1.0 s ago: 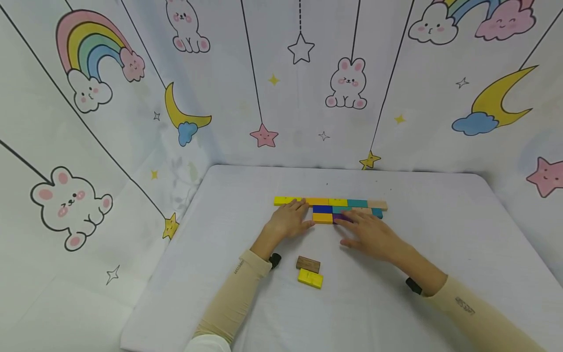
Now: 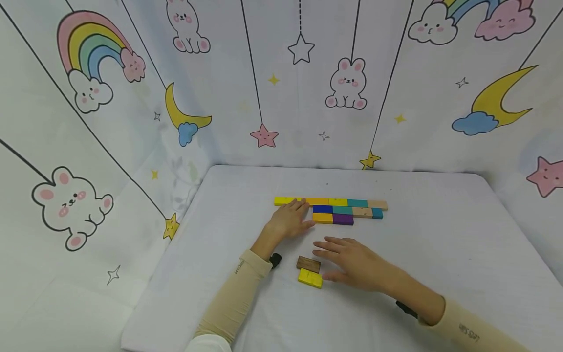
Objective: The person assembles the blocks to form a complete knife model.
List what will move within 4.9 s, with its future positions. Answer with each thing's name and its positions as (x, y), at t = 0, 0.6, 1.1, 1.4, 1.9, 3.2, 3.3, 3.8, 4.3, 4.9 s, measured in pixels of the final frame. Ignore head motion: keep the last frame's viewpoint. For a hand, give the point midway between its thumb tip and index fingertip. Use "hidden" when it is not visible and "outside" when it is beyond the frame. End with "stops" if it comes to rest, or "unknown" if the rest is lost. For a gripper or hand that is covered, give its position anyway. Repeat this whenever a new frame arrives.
brown wooden block: (308, 264) (308, 264) (308, 264) (311, 264) (322, 259) (343, 248) (344, 247) (351, 242) (357, 239) (364, 235)
right hand: (320, 267) (314, 281) (314, 281) (316, 279) (327, 275) (352, 261) (354, 260) (361, 255) (369, 249) (375, 245)

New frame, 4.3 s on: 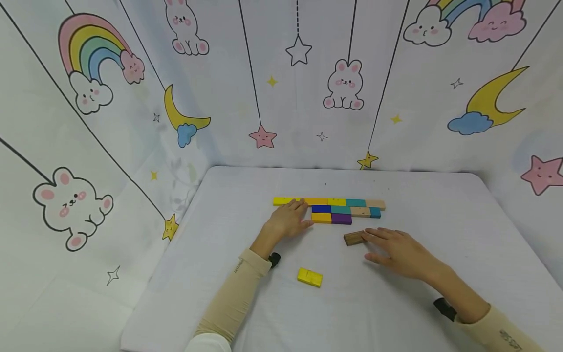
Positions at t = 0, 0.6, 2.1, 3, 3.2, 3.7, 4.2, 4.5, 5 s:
brown wooden block: (355, 238) (363, 234) (364, 222) stops
right hand: (367, 248) (373, 244) (370, 235) (367, 233) (367, 233) (366, 232) (355, 244) (344, 259) (324, 283)

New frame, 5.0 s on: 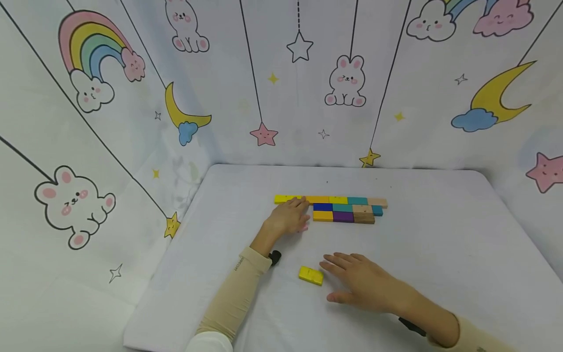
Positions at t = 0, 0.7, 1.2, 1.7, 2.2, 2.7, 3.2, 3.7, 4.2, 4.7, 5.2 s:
yellow block: (311, 276) (310, 274) (311, 269) (313, 256) (316, 246) (319, 239) (320, 234) (320, 229) (321, 227) stops
right hand: (325, 282) (315, 293) (316, 286) (318, 272) (321, 261) (323, 253) (324, 247) (324, 241) (324, 237) stops

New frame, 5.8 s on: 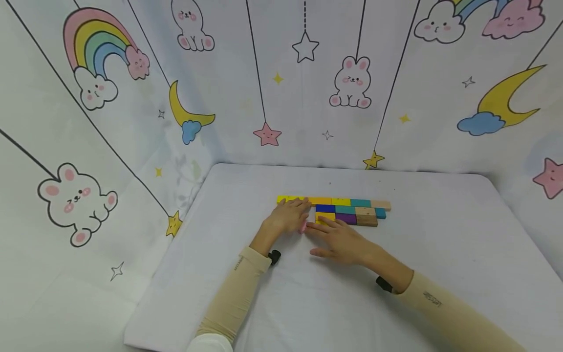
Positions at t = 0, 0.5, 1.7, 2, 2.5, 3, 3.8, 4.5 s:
pink block: (304, 227) (302, 227) (306, 240) (314, 243) (330, 244) (344, 241) (350, 231) (347, 227)
right hand: (310, 242) (308, 243) (316, 262) (325, 264) (343, 260) (358, 255) (365, 247) (361, 240)

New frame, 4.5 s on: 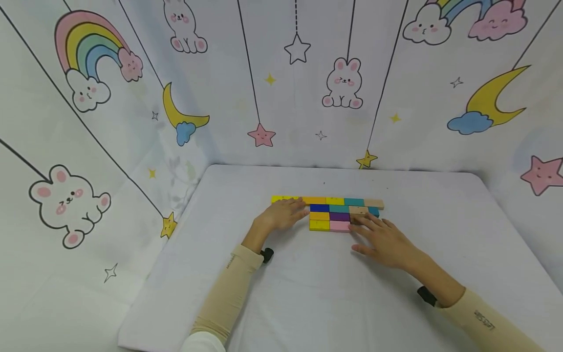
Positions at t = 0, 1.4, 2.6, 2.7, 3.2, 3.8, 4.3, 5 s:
light blue block: hidden hidden (281, 219) (282, 220) (288, 223) (296, 234) (308, 240) (322, 244)
left hand: (308, 208) (295, 202) (281, 205) (281, 205) (284, 206) (290, 207) stops
right hand: (354, 239) (321, 238) (283, 234) unknown

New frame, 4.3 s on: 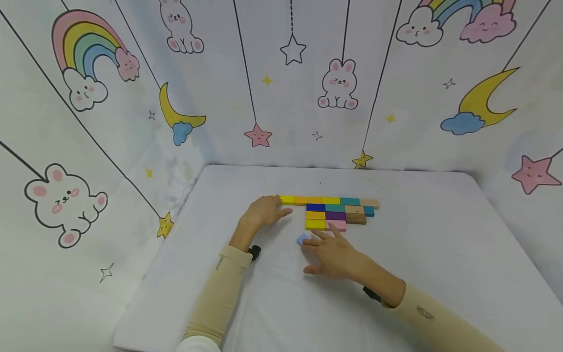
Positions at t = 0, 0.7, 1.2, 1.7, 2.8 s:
light blue block: (304, 240) (318, 244) (330, 245) (343, 244) hidden
right hand: (304, 261) (319, 265) (330, 266) (342, 265) unknown

